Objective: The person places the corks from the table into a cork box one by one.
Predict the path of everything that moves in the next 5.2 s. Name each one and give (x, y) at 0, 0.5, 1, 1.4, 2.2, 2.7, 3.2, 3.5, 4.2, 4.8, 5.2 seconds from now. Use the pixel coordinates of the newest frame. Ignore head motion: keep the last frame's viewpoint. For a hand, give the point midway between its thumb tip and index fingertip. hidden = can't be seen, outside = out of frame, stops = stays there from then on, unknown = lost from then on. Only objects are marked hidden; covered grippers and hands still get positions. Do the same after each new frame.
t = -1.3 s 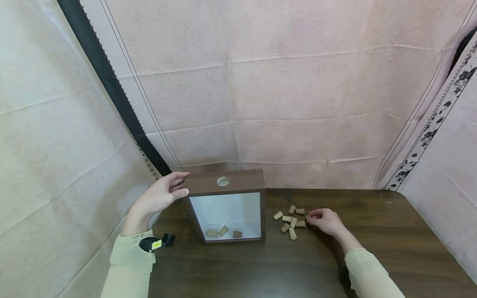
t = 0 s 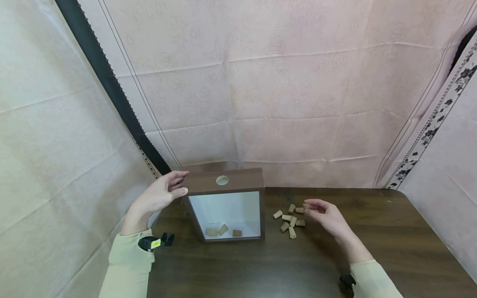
brown cork: (306, 207) (299, 202) (284, 186) (268, 177) (242, 175) (227, 171) (223, 174) (222, 174) (234, 231) stops
right hand: (304, 206) (295, 201) (280, 187) (265, 178) (238, 174) (222, 170) (220, 175) (219, 176) (219, 176) (226, 173) (275, 181)

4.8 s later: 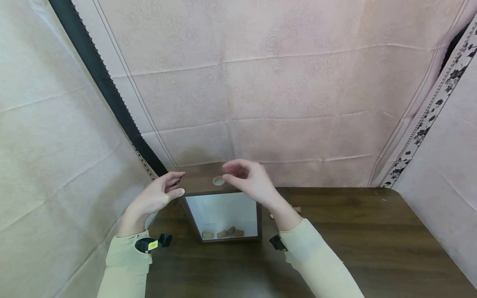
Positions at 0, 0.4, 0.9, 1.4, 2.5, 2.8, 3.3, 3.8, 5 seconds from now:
tan cork: (297, 222) (297, 222) (297, 222) (297, 222) (303, 223) (305, 220) (299, 201) (287, 184) (230, 171)
right hand: (223, 173) (271, 181) (292, 218) (295, 222) (303, 223) (305, 220) (299, 199) (288, 183) (231, 169)

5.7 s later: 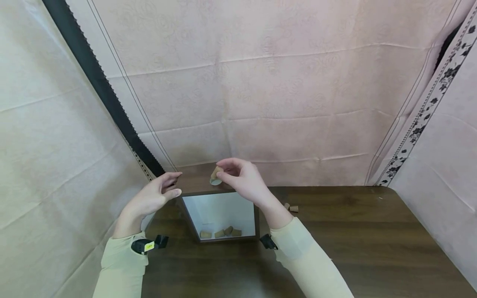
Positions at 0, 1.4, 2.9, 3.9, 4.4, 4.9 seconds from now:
tan cork: (216, 173) (247, 229) stops
right hand: (216, 171) (214, 178) (253, 198) (285, 223) (289, 232) (287, 232)

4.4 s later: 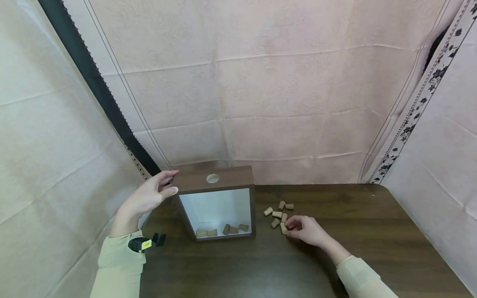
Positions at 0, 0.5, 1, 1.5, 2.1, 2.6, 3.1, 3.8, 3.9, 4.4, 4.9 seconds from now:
pale cork: (284, 228) (284, 229) (283, 228) (282, 230) (284, 231) (287, 229) (288, 218) (285, 203) (283, 200) (268, 180) (240, 170)
right hand: (285, 229) (283, 229) (283, 228) (284, 231) (285, 233) (287, 231) (289, 219) (287, 202) (284, 199) (270, 180) (244, 169)

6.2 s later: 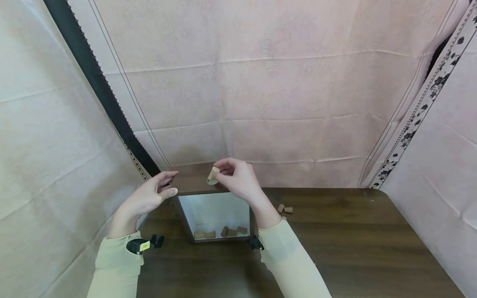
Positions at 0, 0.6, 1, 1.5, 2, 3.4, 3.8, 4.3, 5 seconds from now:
pale cork: (213, 174) (213, 176) (205, 224) stops
right hand: (212, 171) (210, 174) (211, 175) (211, 174) (218, 176) (290, 207) (290, 209) stops

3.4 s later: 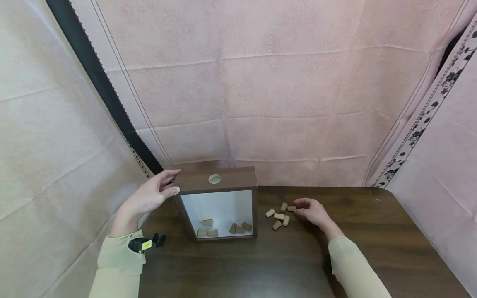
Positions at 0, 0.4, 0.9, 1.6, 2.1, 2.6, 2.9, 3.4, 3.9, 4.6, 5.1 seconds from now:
tan cork: (291, 209) (291, 209) (291, 208) (293, 209) (296, 210) (294, 200) (287, 194) (264, 172) (229, 169) (216, 170) (215, 179)
right hand: (293, 206) (293, 208) (292, 209) (294, 210) (297, 210) (294, 198) (289, 192) (266, 171) (232, 169) (215, 167) (215, 174)

